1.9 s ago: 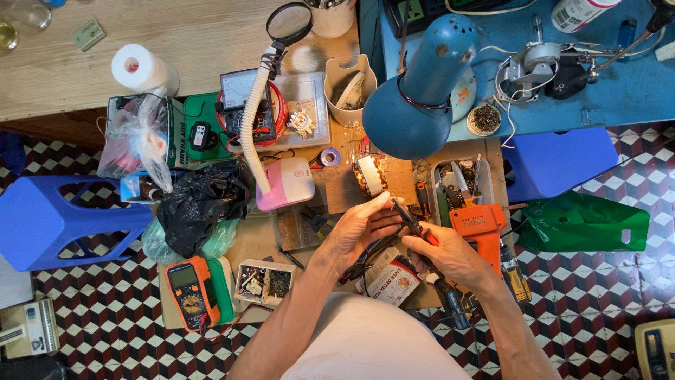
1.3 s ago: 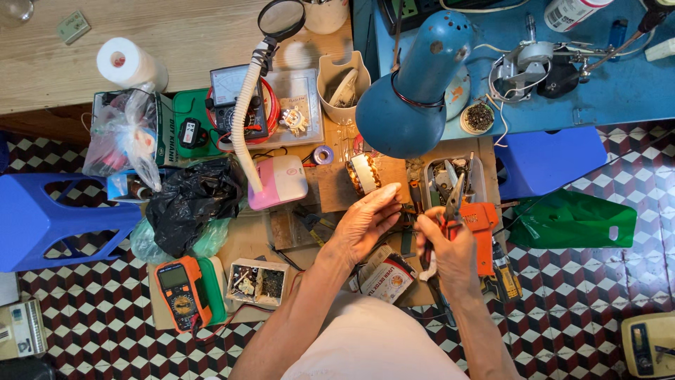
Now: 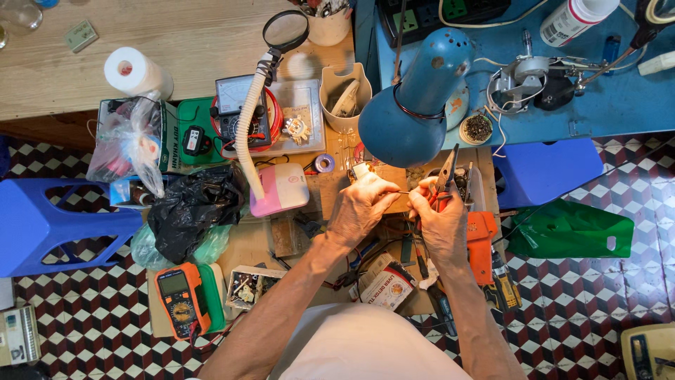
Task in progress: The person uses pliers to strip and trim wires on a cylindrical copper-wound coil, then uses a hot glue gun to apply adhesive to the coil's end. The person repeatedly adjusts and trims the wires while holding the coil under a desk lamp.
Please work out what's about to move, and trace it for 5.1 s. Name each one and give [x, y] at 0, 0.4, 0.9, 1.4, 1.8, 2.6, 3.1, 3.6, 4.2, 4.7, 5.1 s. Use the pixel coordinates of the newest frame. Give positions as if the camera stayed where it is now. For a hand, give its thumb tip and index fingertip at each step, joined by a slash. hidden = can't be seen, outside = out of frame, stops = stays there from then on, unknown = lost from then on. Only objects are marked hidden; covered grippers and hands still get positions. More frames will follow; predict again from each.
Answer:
red-handled needle-nose pliers: [441, 190] [438, 187] [432, 184] [433, 182] [434, 182] [415, 215] stops
right hand: [412, 195]/[420, 188] [411, 189]/[417, 182] [409, 182]/[413, 177] [409, 183]/[414, 176] [410, 180]/[416, 172] [413, 228]/[419, 203] [409, 221]/[415, 201] [402, 220]/[410, 226] [405, 220]/[413, 220] stops

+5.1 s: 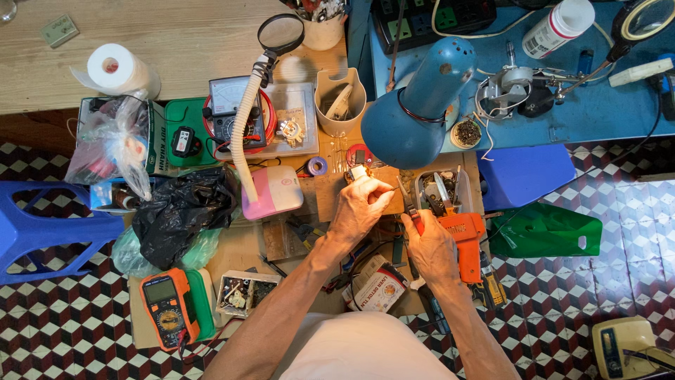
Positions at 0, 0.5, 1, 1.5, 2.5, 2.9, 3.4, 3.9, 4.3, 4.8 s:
red-handled needle-nose pliers: [412, 213] [411, 216] [413, 216] [412, 216] [410, 219] [438, 212] [431, 193] stops
right hand: [404, 220]/[413, 223] [402, 222]/[411, 223] [404, 222]/[413, 227] [405, 220]/[416, 222] [401, 225]/[412, 229] [421, 212]/[419, 213] [411, 193]/[410, 191] stops

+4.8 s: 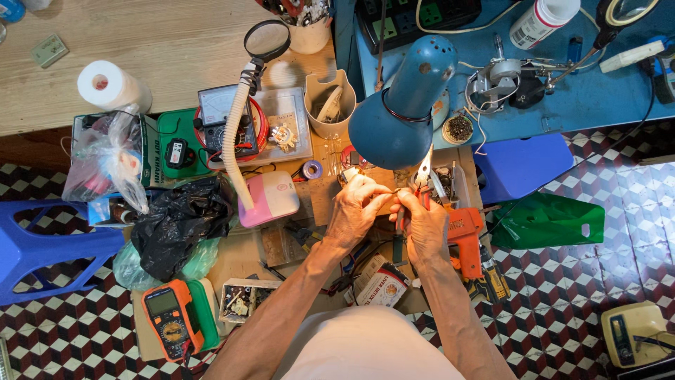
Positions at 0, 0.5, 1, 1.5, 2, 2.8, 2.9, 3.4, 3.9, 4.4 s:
red-handled needle-nose pliers: [420, 188] [418, 190] [421, 188] [421, 191] [417, 188] [419, 203] [412, 218] [404, 220] [399, 219] [396, 219]
small thin piece of wire: [394, 192] [396, 187] [399, 186] [401, 188] [397, 186] [384, 184] [383, 182] stops
left hand: [387, 196]/[387, 192] [388, 191]/[388, 186] [391, 193]/[391, 182] [391, 194]/[396, 186] [387, 189]/[391, 184] [377, 187]/[380, 184] stops
right hand: [404, 192]/[401, 191] [405, 189]/[403, 187] [403, 191]/[402, 192] [401, 194]/[400, 192] [401, 189]/[399, 190] [408, 207]/[404, 206] [405, 228]/[415, 209] [403, 232]/[412, 208] [388, 225]/[391, 221] [389, 223]/[374, 223]

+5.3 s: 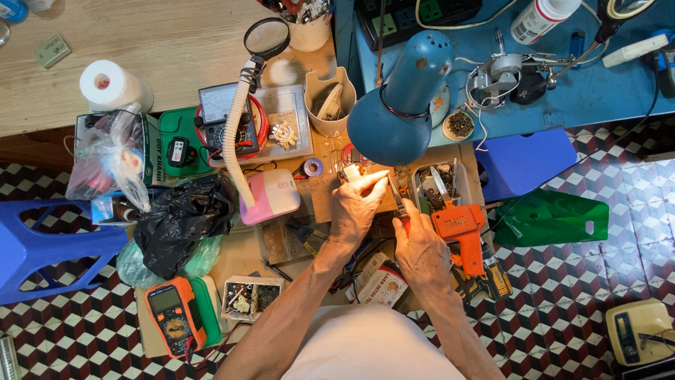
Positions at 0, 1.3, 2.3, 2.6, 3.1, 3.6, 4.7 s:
red-handled needle-nose pliers: [402, 212] [393, 213] [390, 212] [391, 211] [386, 212] [382, 213] [418, 215]
small thin piece of wire: [388, 173] [385, 170] [378, 169] [379, 169] [376, 168] [375, 167] [371, 167]
left hand: [383, 181]/[382, 172] [378, 178]/[383, 172] [372, 176]/[376, 168] [376, 179]/[376, 169] [372, 176]/[375, 168] [369, 172]/[373, 165] [364, 173]/[370, 168]
right hand: [397, 222]/[406, 200] [386, 217]/[379, 222] [378, 215]/[372, 224] [381, 217]/[390, 206] [375, 212]/[375, 227] [387, 206]/[371, 222] [414, 212]/[412, 230]

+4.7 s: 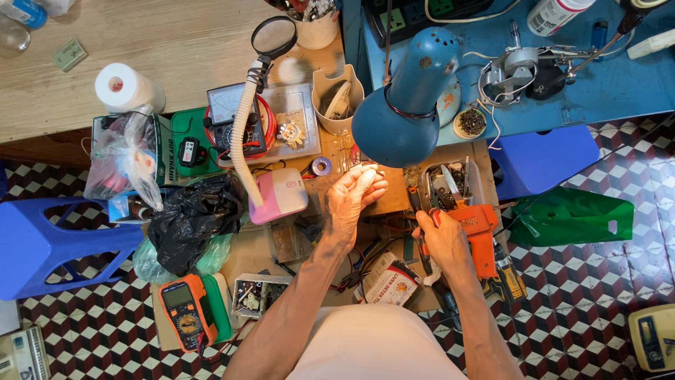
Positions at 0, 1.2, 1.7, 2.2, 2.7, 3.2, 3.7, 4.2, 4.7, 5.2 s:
red-handled needle-nose pliers: [425, 216] [456, 190] stops
left hand: [369, 174]/[376, 168] [374, 172]/[381, 169] [376, 169]/[383, 169] [380, 169]/[385, 170] [381, 168]/[386, 173] [378, 169]/[386, 172] [380, 171]/[387, 176] stops
right hand: [421, 213]/[419, 231] [396, 179]/[395, 168] [390, 178]/[389, 173] [391, 174]/[389, 173] [392, 176]/[390, 176] [395, 178]/[388, 176] [397, 179]/[391, 178] stops

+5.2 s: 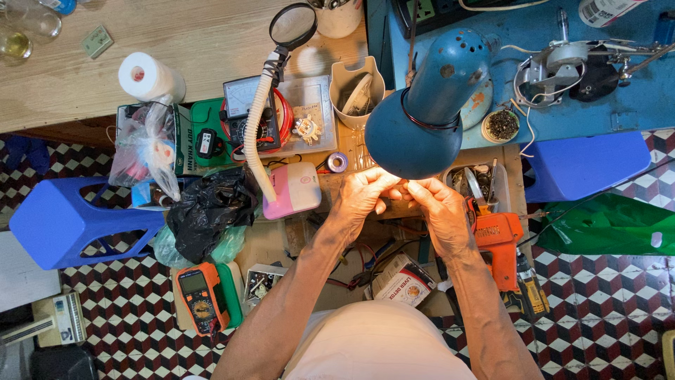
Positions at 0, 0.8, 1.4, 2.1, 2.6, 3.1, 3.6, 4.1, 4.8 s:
small thin piece of wire: hidden hidden hidden [412, 195] [412, 196] [414, 202] [418, 206] [423, 211] [420, 214]
left hand: [396, 175]/[401, 183] [396, 179]/[400, 184] [397, 181]/[393, 184] [407, 199]/[404, 194] [408, 202]/[405, 196] [410, 209]/[408, 200] [407, 208]/[419, 209] [413, 211]/[421, 212] [409, 214]/[416, 214]
right hand: [414, 187]/[404, 186] [414, 188]/[405, 184] [415, 187]/[416, 177] [420, 195]/[414, 192] [417, 202]/[416, 198] [420, 207]/[415, 206] [423, 215]/[424, 212] [426, 221]/[427, 218] [422, 222]/[423, 219]

